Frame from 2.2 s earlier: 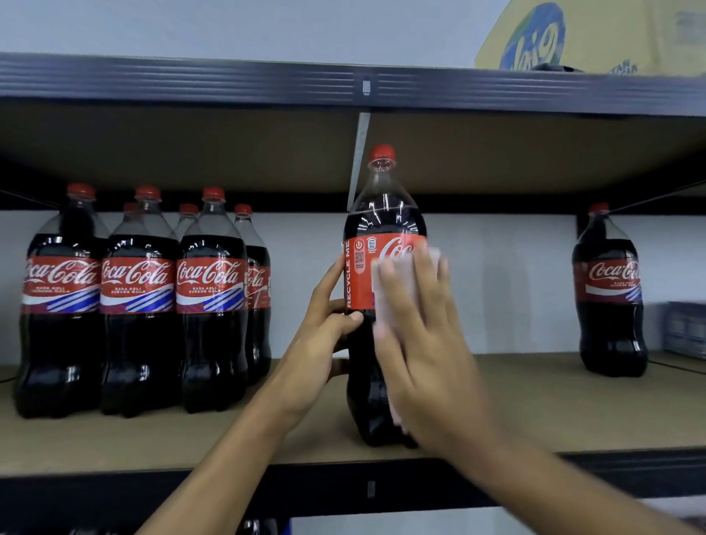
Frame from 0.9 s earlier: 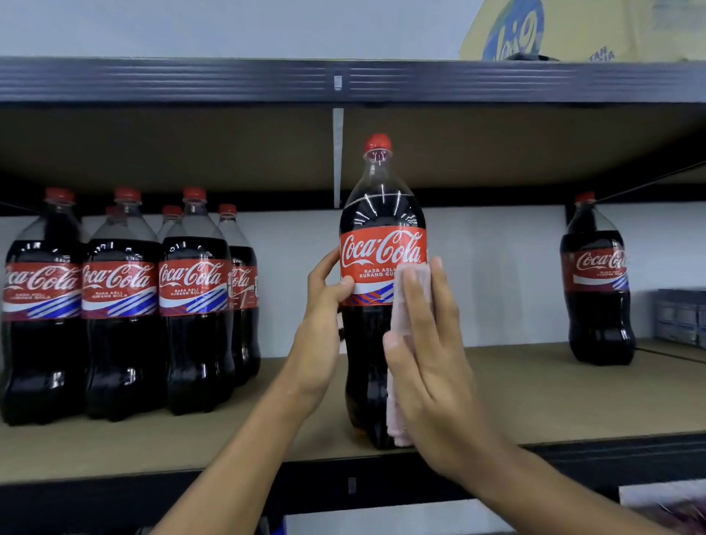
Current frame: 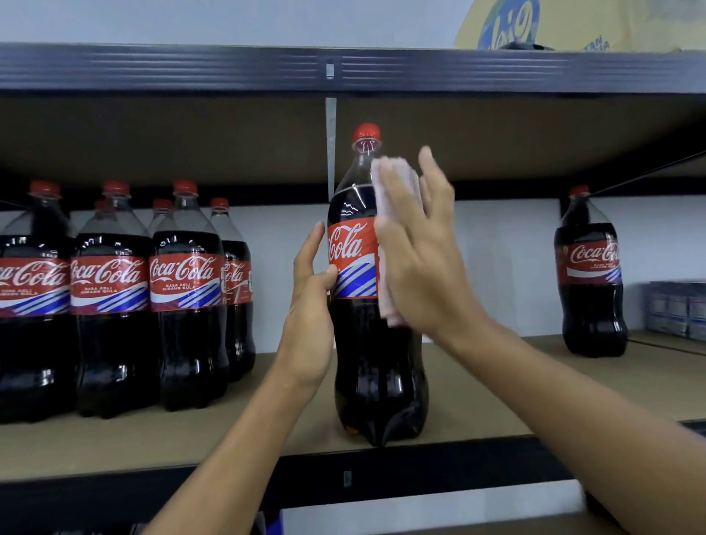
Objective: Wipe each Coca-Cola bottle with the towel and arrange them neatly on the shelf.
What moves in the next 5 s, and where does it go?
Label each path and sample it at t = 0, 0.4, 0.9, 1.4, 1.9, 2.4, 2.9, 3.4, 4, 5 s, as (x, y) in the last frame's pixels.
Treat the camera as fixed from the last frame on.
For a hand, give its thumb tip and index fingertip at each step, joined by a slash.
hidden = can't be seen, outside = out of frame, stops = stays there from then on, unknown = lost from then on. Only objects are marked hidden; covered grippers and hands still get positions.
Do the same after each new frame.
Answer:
Coca-Cola bottle: (376, 289) (371, 291) (364, 290) (363, 291) (358, 289) (350, 288) stops
pink towel: (393, 237) (389, 347) (379, 254) (379, 224) (374, 296) (364, 358) (364, 269) (357, 217) (360, 226) (352, 347)
left hand: (329, 265)/(332, 223) (351, 260)/(333, 228) (352, 253)/(321, 214) (321, 262)/(319, 216) (328, 250)/(320, 221) (327, 255)/(311, 224) (308, 260)/(302, 223) (317, 249)/(287, 212) (299, 254)/(307, 222) (311, 251)/(312, 242)
right hand: (386, 211)/(374, 160) (376, 339)/(386, 265) (373, 234)/(366, 179) (377, 179)/(363, 144) (365, 275)/(370, 212) (355, 350)/(361, 276) (357, 247)/(359, 188) (351, 172)/(334, 144) (354, 189)/(343, 151) (335, 351)/(342, 277)

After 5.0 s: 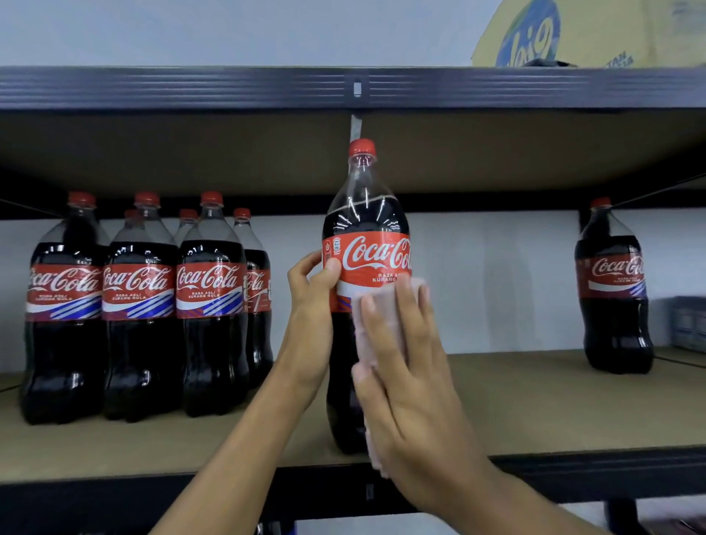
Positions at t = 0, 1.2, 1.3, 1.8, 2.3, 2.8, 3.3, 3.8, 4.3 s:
pink towel: (378, 359) (385, 295) (387, 353) (382, 268) (389, 237) (383, 160) (389, 198) (427, 370) (510, 454)
left hand: (335, 262)/(335, 253) (339, 258)/(340, 243) (342, 257)/(342, 244) (337, 256)/(329, 234) (340, 259)/(331, 216) (340, 265)/(336, 218) (337, 256)/(332, 220) (340, 256)/(340, 227) (348, 255)/(337, 230)
right hand: (361, 362)/(369, 288) (400, 249)/(406, 209) (397, 309)/(416, 258) (395, 218)/(395, 181) (398, 195)/(398, 138) (365, 79)/(327, 84) (385, 134)/(371, 100) (423, 321)/(419, 273) (454, 403)/(463, 446)

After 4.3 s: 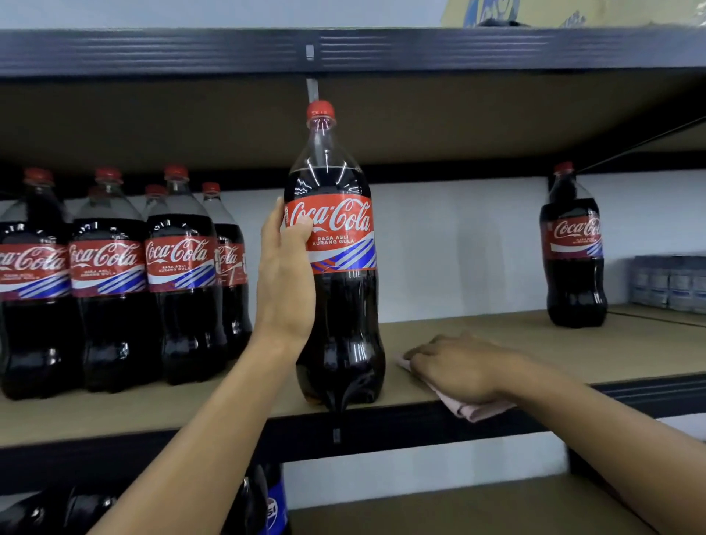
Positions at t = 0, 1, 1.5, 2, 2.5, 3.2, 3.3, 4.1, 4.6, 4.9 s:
Coca-Cola bottle: (333, 260) (380, 236) (573, 229) (650, 241) (623, 245) stops
Coca-Cola bottle: (183, 279) (183, 279) (183, 279) (183, 279) (183, 279) (183, 279) (183, 279) (198, 279) (225, 274) (282, 267)
pink towel: (463, 397) (482, 375) stops
left hand: (307, 220)/(299, 198) (378, 279)/(348, 221) (583, 265)/(537, 214) (660, 279)/(615, 233) (638, 279)/(596, 240) (595, 246)/(555, 216) (553, 237)/(524, 212) (166, 298)/(143, 263) (199, 295)/(184, 264) (262, 296)/(239, 254)
right hand: (415, 357)/(426, 395) (398, 273)/(412, 206) (605, 267)/(624, 219) (686, 286)/(693, 231) (661, 291)/(661, 242) (636, 259)/(640, 227) (589, 247)/(588, 218) (200, 296)/(213, 256) (211, 305)/(232, 249) (283, 294)/(299, 236)

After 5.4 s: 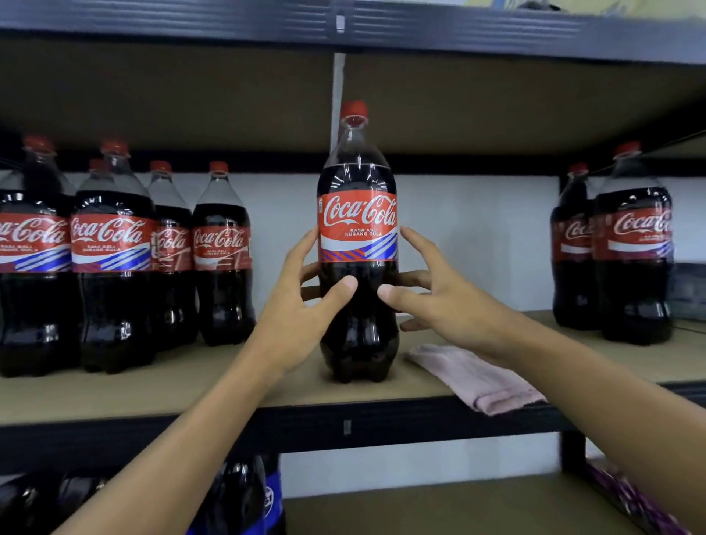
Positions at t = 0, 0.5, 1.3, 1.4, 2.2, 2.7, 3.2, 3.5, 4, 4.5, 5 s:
Coca-Cola bottle: (359, 248) (359, 248) (363, 249) (363, 248) (380, 250) (388, 249) (393, 249) (397, 249) (399, 247) (388, 247) (390, 247)
pink towel: (480, 379) (487, 392) (354, 200) (356, 250) (379, 202) (394, 268) (416, 221) (419, 223) (422, 290) (408, 197) (417, 150)
left hand: (353, 278)/(320, 221) (352, 277)/(321, 220) (340, 249)/(334, 216) (345, 249)/(334, 215) (358, 259)/(355, 227) (364, 266)/(360, 232) (374, 247)/(368, 233) (365, 242)/(379, 231) (381, 227)/(371, 212) (377, 221)/(356, 213) (366, 213)/(351, 216)
right hand: (377, 289)/(395, 221) (409, 352)/(435, 376) (350, 236)/(341, 186) (362, 287)/(351, 232) (373, 203)/(367, 161) (377, 294)/(374, 237) (408, 229)/(407, 173) (402, 224)/(396, 175) (406, 295)/(414, 230) (395, 190)/(387, 146) (399, 133)/(383, 102)

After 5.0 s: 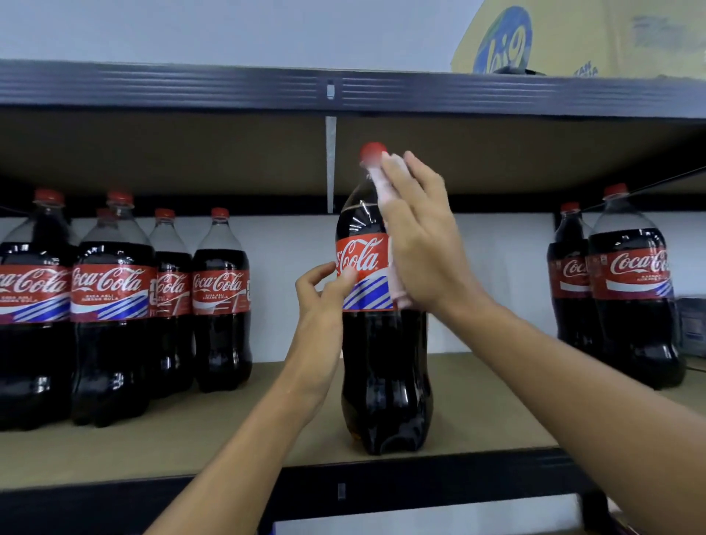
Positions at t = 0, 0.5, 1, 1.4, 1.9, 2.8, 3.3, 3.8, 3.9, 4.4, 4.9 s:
Coca-Cola bottle: (381, 301) (371, 301) (364, 300) (363, 299) (358, 300) (355, 299) (351, 301) stops
pink towel: (393, 229) (388, 349) (381, 316) (380, 246) (369, 362) (370, 254) (365, 362) (362, 326) (361, 359) (355, 282) (360, 237)
left hand: (357, 265)/(345, 265) (344, 259)/(345, 275) (347, 267)/(341, 270) (335, 270)/(328, 271) (337, 264)/(333, 276) (310, 264)/(328, 260) (341, 262)/(328, 266) (349, 259)/(338, 267) (345, 271)/(323, 269) (321, 254)/(340, 276) (318, 265)/(319, 268)
right hand: (388, 188)/(373, 160) (374, 337)/(372, 272) (372, 295)/(377, 238) (374, 206)/(366, 176) (361, 345)/(365, 282) (365, 214)/(355, 178) (356, 340)/(366, 275) (356, 304)/(366, 244) (350, 342)/(364, 274) (348, 261)/(345, 211) (353, 195)/(338, 166)

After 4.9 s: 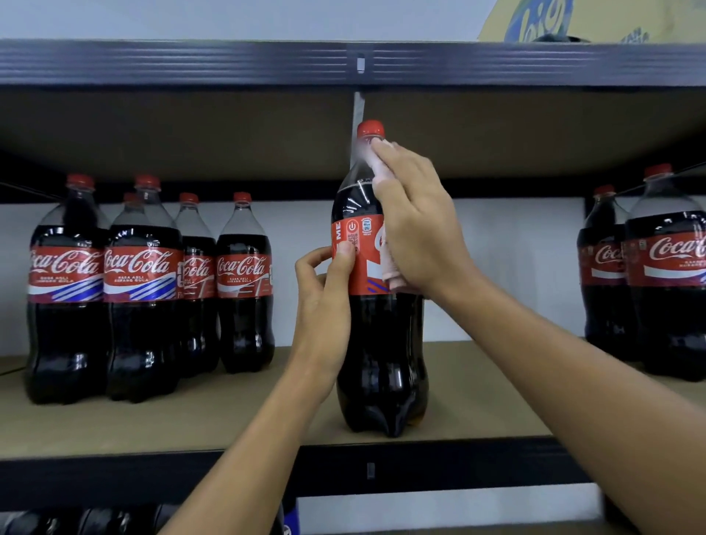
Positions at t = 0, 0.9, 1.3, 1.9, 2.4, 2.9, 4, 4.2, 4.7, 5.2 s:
Coca-Cola bottle: (377, 283) (371, 283) (374, 283) (385, 284) (386, 295) (375, 290) (380, 279) (381, 279) (393, 267) (512, 271)
pink towel: (388, 217) (382, 317) (392, 226) (413, 277) (405, 118) (396, 188) (522, 426) (516, 411) stops
left hand: (346, 246)/(346, 249) (342, 234)/(352, 253) (347, 250)/(345, 246) (343, 237)/(348, 219) (346, 253)/(345, 219) (330, 239)/(334, 221) (351, 239)/(347, 231) (366, 265)/(335, 234) (394, 312)/(356, 242) (515, 302)/(479, 252)
right hand: (383, 174)/(367, 144) (365, 316)/(375, 249) (399, 175)/(387, 151) (437, 225)/(452, 170) (388, 22)/(348, 12) (397, 111)/(381, 78) (439, 374)/(450, 380) (429, 314)/(430, 256) (410, 314)/(423, 239) (529, 306)/(539, 246)

